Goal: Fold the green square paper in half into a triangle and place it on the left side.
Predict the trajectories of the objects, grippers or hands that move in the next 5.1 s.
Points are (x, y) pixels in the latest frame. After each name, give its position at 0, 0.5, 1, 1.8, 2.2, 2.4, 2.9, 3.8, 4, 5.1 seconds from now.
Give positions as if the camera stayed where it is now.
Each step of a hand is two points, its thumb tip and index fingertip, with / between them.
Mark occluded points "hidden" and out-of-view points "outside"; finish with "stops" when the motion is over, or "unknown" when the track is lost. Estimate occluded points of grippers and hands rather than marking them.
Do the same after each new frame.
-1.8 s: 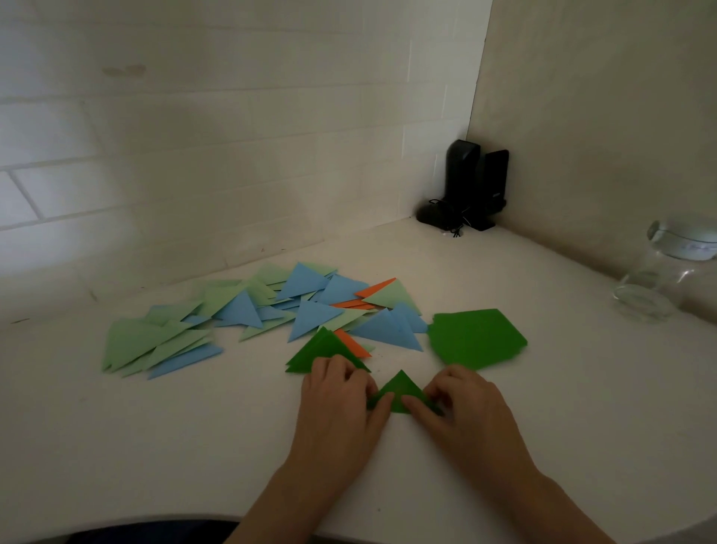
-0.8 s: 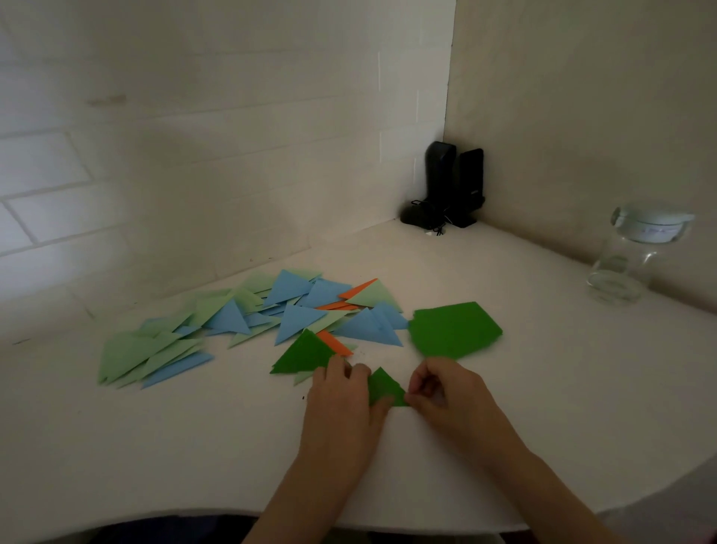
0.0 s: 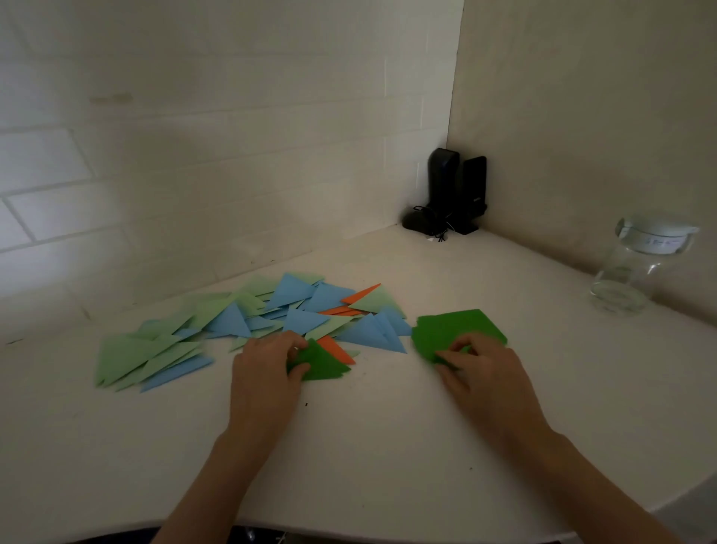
green folding paper: (314, 362) (299, 360) stops
green folding paper: (457, 333) (440, 342) (412, 391) (407, 392) (407, 393) (402, 394) (403, 397) (409, 394) (408, 394) (395, 401)
left hand: (308, 365)/(306, 346) (365, 377)/(362, 357) (410, 424)/(393, 419) (392, 412)/(390, 402) (372, 419)/(398, 392) (377, 433)/(402, 394) (396, 412)/(396, 413) (391, 404)/(374, 398) (382, 403)/(376, 389) (388, 412)/(389, 414)
right hand: (443, 367)/(444, 360) (437, 358)/(440, 357) (405, 420)/(412, 422) (410, 419)/(411, 400) (401, 414)/(409, 402) (405, 405)/(413, 410) (417, 421)/(416, 421) (411, 414)/(431, 402) (417, 414)/(422, 388) (400, 416)/(400, 402)

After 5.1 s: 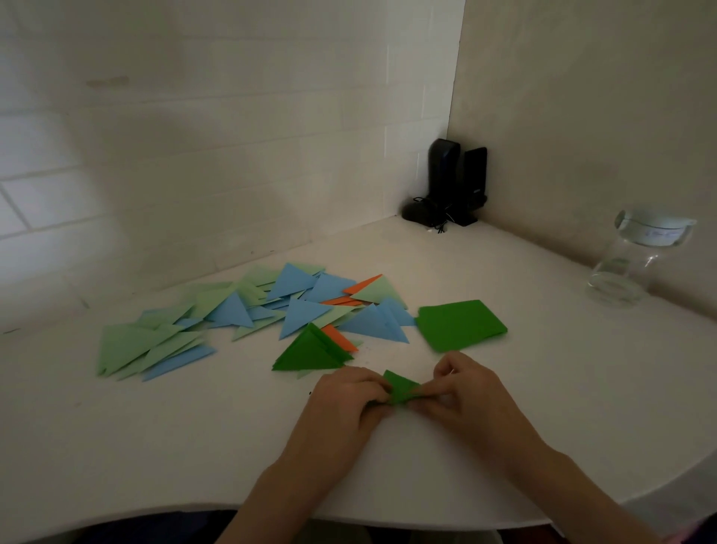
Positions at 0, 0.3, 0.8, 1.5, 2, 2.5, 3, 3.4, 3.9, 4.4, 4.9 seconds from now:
green folding paper: (401, 388) (396, 387) (394, 389) (397, 389) (327, 370) (307, 368) (297, 369) stops
green folding paper: (462, 324) (462, 324) (462, 324) (462, 324) (462, 324) (454, 320) (446, 324) (429, 378) (424, 376) (424, 374) (420, 380)
left hand: (392, 400)/(392, 402) (384, 397)/(369, 393) (386, 387)/(367, 389) (394, 372)/(381, 353) (317, 365)/(313, 350) (299, 369)/(293, 354) (366, 373)/(362, 354) (415, 418)/(411, 397) (421, 402)/(404, 404) (420, 401)/(403, 401) (407, 402)/(404, 385)
right hand: (404, 404)/(403, 390) (405, 392)/(412, 390) (398, 394)/(423, 386) (421, 397)/(435, 391) (444, 364)/(454, 329) (442, 338)/(439, 344) (442, 341)/(443, 337) (420, 407)/(413, 400) (421, 409)/(434, 410) (421, 407)/(434, 405) (429, 407)/(427, 393)

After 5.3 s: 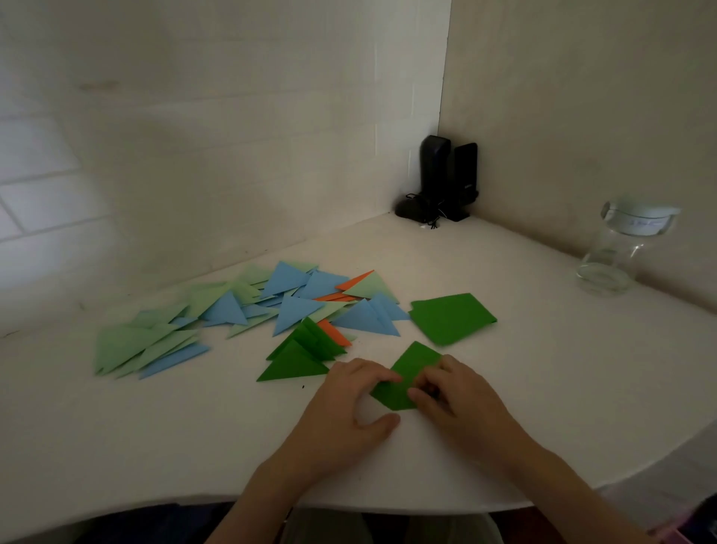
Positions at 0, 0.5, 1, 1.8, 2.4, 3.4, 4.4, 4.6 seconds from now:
green folding paper: (408, 376) (415, 378) (415, 375) (418, 372) (416, 387) (392, 382) (398, 383) (398, 385)
left hand: (399, 414)/(404, 377) (400, 403)/(405, 393) (410, 393)/(397, 394) (412, 380)/(391, 380) (380, 379)/(403, 382) (390, 389)/(369, 390) (395, 375)/(389, 358) (399, 379)/(392, 354)
right hand: (402, 387)/(412, 388) (421, 377)/(430, 390) (426, 409)/(429, 403) (420, 396)/(442, 397) (429, 363)/(435, 346) (414, 395)/(420, 392) (422, 388)/(424, 384) (422, 389)/(425, 385)

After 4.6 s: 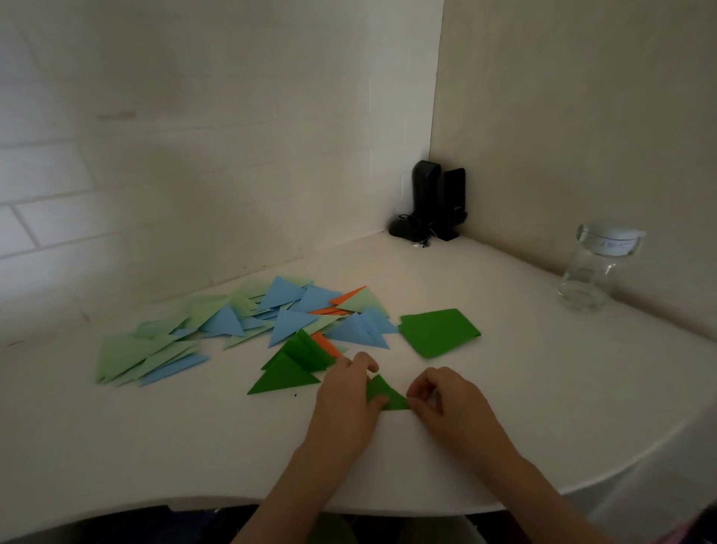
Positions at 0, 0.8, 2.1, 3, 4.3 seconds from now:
green folding paper: (384, 394) (288, 363) (284, 345) stops
green folding paper: (439, 332) (433, 328) (404, 369) (399, 378) (403, 378)
left hand: (387, 388)/(380, 365) (282, 383)/(278, 374) (397, 395)/(382, 399) (375, 412)/(393, 386) (395, 388)/(376, 388)
right hand: (408, 399)/(411, 395) (431, 352)/(430, 355) (394, 400)/(403, 401) (392, 407)/(395, 399) (410, 404)/(428, 408)

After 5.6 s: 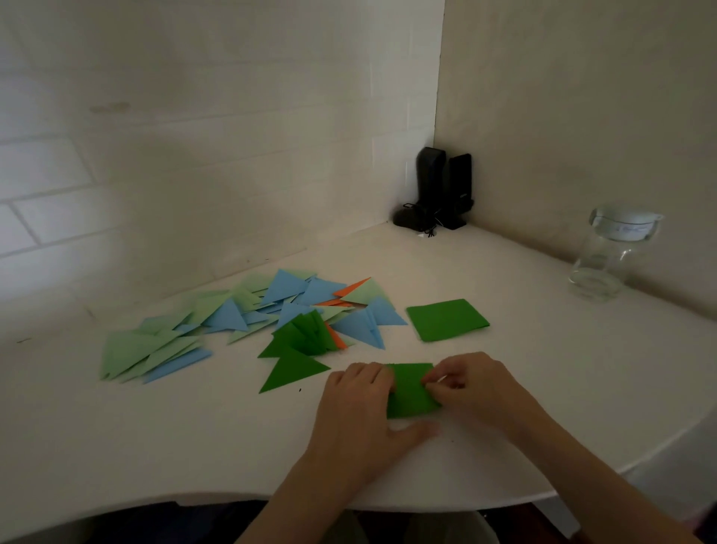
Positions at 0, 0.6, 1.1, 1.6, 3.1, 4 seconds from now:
green folding paper: (410, 389) (395, 382) (395, 379) (395, 383) (290, 361) (283, 362)
green folding paper: (447, 320) (447, 320) (447, 320) (447, 320) (439, 314) (428, 353)
left hand: (439, 420)/(394, 397) (385, 390)/(375, 394) (389, 381)/(369, 390) (367, 389)/(362, 385) (279, 368)/(278, 347) (410, 398)/(410, 361)
right hand: (427, 383)/(419, 380) (410, 384)/(415, 384) (396, 374)/(426, 379) (418, 384)/(429, 381) (432, 328)/(432, 327) (426, 375)/(433, 376)

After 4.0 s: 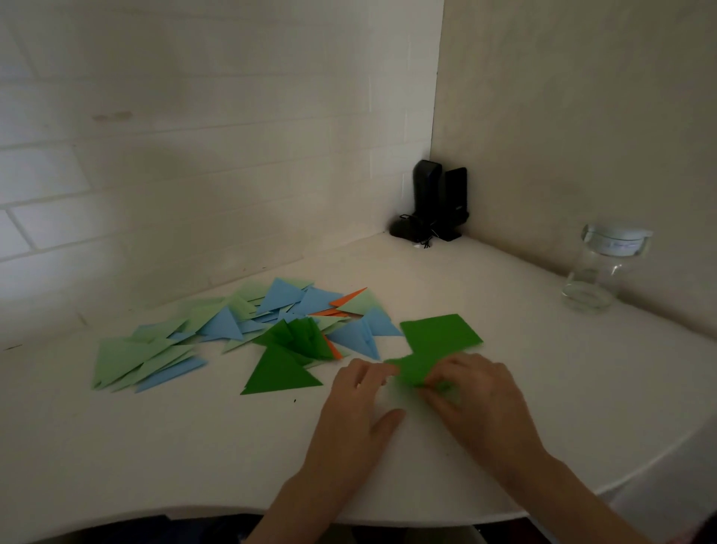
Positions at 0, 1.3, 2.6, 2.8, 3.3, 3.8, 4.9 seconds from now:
green folding paper: (422, 366) (419, 387) (401, 397) (401, 398) (402, 400) (402, 403) (380, 395)
left hand: (404, 410)/(404, 373) (386, 410)/(404, 390) (395, 417)/(376, 408) (396, 408)/(371, 406) (387, 404)/(369, 407) (378, 390)/(384, 387) (366, 407)/(350, 411)
right hand: (420, 387)/(427, 388) (405, 422)/(415, 406) (411, 428)/(424, 432) (408, 427)/(427, 435) (414, 429)/(427, 416) (410, 376)/(410, 365) (393, 401)/(402, 401)

